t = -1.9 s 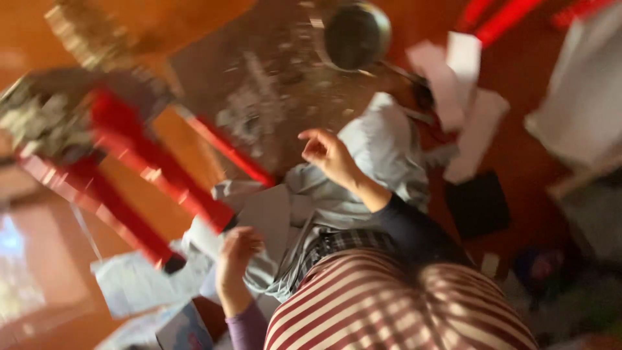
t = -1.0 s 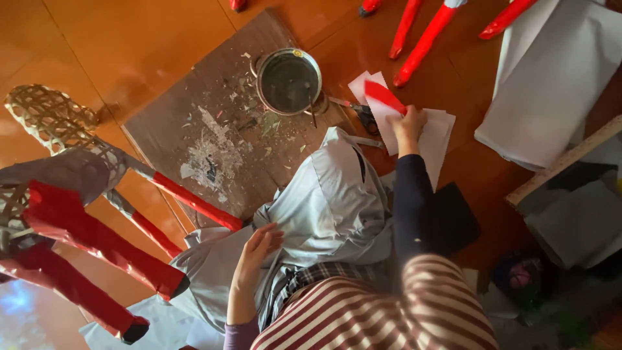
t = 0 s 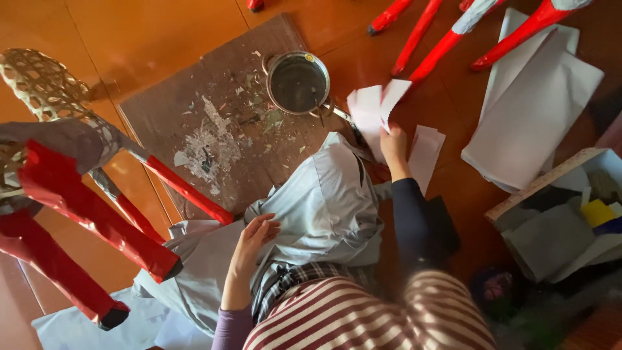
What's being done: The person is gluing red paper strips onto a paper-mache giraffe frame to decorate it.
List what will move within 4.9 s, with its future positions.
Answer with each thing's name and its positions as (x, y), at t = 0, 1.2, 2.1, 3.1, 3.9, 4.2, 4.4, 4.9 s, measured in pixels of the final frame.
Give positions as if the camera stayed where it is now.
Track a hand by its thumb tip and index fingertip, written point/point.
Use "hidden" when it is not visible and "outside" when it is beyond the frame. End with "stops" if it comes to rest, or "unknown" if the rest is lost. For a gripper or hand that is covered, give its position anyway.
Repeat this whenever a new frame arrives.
stack of paper strips with pale pink backs: (374, 115) (252, 217) (228, 204) (241, 151) (252, 160) (255, 159) (255, 156) (254, 141)
thin wooden glue stick: (318, 107) (318, 107) hidden hidden (291, 99) (293, 109) (293, 105) (242, 159)
left hand: (264, 224)/(274, 217) (240, 213)/(256, 202) (219, 194)/(243, 187) (248, 190)/(249, 187) (249, 188)/(248, 185) (249, 186)/(249, 186) (251, 183)/(253, 185) (255, 184)/(257, 184)
right hand: (381, 126)/(386, 126) (376, 132)/(393, 117) (264, 223)/(253, 192) (260, 135)/(268, 111) (307, 119)/(304, 105) (311, 127)/(308, 118) (311, 123)/(307, 123) (275, 156)/(265, 151)

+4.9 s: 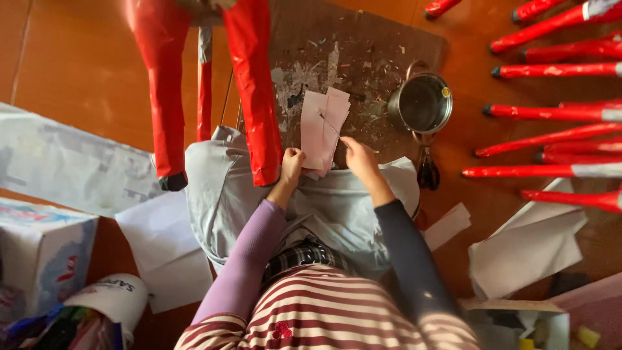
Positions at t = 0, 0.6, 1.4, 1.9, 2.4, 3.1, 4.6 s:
red paper strip with pale back: (313, 129) (307, 122) (311, 126) (312, 128) (312, 132) (308, 134) (293, 118)
thin wooden glue stick: (332, 127) (315, 159) (325, 137) (327, 111) (333, 144) (403, 111) (426, 131)
left hand: (303, 150)/(302, 150) (304, 148)/(312, 150) (303, 149)/(315, 148) (304, 153)/(314, 152) (305, 154)/(315, 152) (302, 143)/(316, 143) (282, 138)/(278, 129)
right hand: (348, 146)/(343, 135) (329, 183)/(326, 169) (339, 166)/(337, 151) (331, 143)/(333, 124) (338, 156)/(335, 140) (397, 121)/(397, 116) (304, 137)/(306, 108)

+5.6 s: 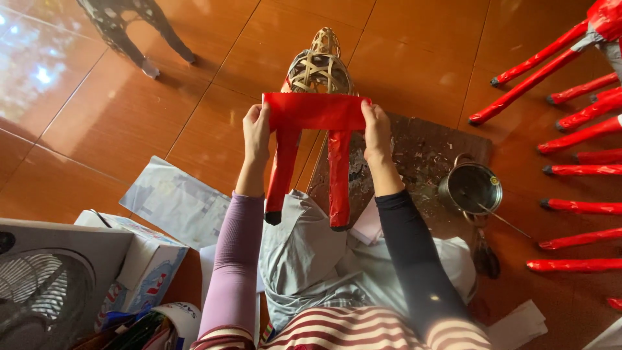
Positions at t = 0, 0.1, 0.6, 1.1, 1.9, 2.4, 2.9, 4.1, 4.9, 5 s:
stack of paper strips with pale pink backs: (368, 222) (368, 222) (368, 222) (368, 222) (368, 222) (368, 222) (368, 222) (391, 193) (395, 197) (395, 197)
thin wooden glue stick: (505, 222) (505, 222) (505, 222) (505, 222) (505, 222) (505, 222) (505, 222) (505, 222) (468, 196) (465, 193)
left hand: (265, 101)/(273, 109) (265, 97)/(273, 113) (270, 98)/(276, 108) (273, 99)/(281, 102) (278, 100)/(300, 103) (280, 98)/(304, 104) (278, 106)/(296, 107) (375, 219)/(367, 205) (374, 214)/(370, 211) (373, 215)/(367, 213)
right hand: (366, 105)/(361, 110) (368, 99)/(363, 113) (366, 95)/(352, 108) (365, 98)/(352, 111) (360, 104)/(337, 106) (370, 115)/(370, 96) (359, 111)/(336, 105) (388, 214)/(389, 206) (453, 218)/(463, 209) (452, 218)/(458, 210)

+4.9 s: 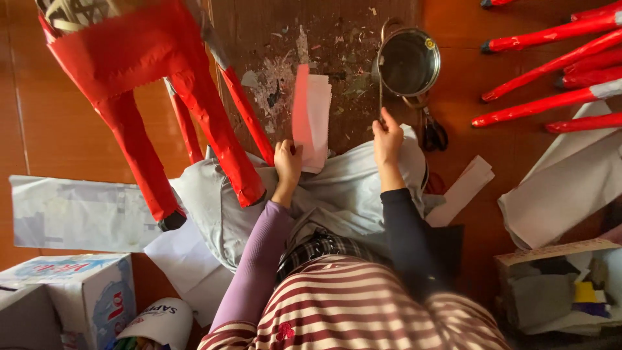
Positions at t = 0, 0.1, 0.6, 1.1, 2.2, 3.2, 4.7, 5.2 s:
red paper strip with pale back: (301, 112) (296, 116) (286, 127) (282, 128) (285, 124) (288, 127) (138, 63) (113, 17)
thin wooden glue stick: (381, 97) (377, 95) (313, 111) (295, 145) (283, 115) (367, 84) hidden hidden
left hand: (298, 145)/(292, 144) (297, 146)/(291, 145) (291, 147)/(293, 145) (284, 159)/(286, 154) (285, 146)/(295, 140) (287, 148)/(295, 142) (56, 112)/(40, 108) (47, 70)/outside
right hand: (375, 120)/(382, 106) (374, 121)/(378, 108) (334, 133)/(328, 124) (308, 148)/(299, 138) (306, 137)/(296, 123) (366, 99)/(359, 95) (217, 46)/(208, 33) outside/(202, 29)

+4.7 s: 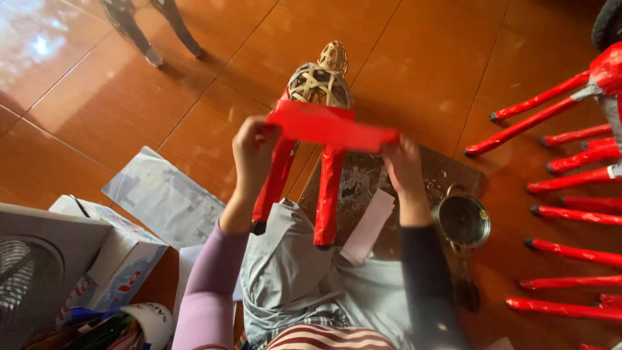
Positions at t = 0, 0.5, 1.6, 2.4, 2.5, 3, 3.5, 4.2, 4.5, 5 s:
stack of paper strips with pale pink backs: (368, 227) (368, 227) (368, 227) (383, 206) (381, 206) (390, 206) (391, 207) (389, 214) (394, 210) (394, 210)
red paper strip with pale back: (330, 128) (325, 98) (331, 95) (325, 89) stops
red paper strip with pale back: hidden hidden hidden hidden hidden hidden hidden hidden (381, 214) (363, 209)
thin wooden glue stick: hidden hidden hidden (496, 220) (496, 220) (496, 220) (496, 220) (482, 225) (468, 224) (418, 207)
left hand: (279, 130)/(276, 125) (273, 106)/(279, 74) (292, 98)/(301, 86) (245, 164)/(253, 167) (240, 201)/(245, 209) (359, 224)/(362, 224) (361, 221)/(363, 228) (358, 223)/(360, 212) (356, 223)/(358, 217) (351, 221)/(353, 221)
right hand: (383, 143)/(381, 134) (374, 106)/(370, 129) (362, 115)/(366, 97) (359, 221)/(371, 210) (358, 234)/(371, 220) (363, 238)/(369, 230) (362, 236)/(370, 224) (456, 250)/(464, 241) (437, 244)/(442, 238) (412, 239)/(408, 231)

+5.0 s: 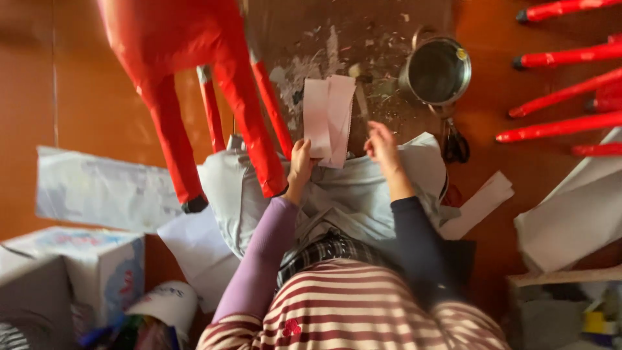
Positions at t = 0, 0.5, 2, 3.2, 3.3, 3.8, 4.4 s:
red paper strip with pale back: (316, 119) (317, 118) (322, 117) (332, 116) (332, 122) (311, 107) (159, 16)
thin wooden glue stick: (362, 100) (315, 102) (338, 96) (435, 108) (435, 108) (435, 108) hidden
left hand: (308, 138)/(312, 135) (312, 138)/(315, 141) (314, 140)/(325, 140) (314, 113)/(333, 107) (313, 113)/(331, 107) (329, 137)/(324, 123) (70, 48)/(56, 44)
right hand: (374, 130)/(368, 123) (342, 133)/(335, 117) (350, 129)/(345, 110) (354, 140)/(349, 127) (357, 139)/(347, 132) (339, 134)/(338, 126) outside

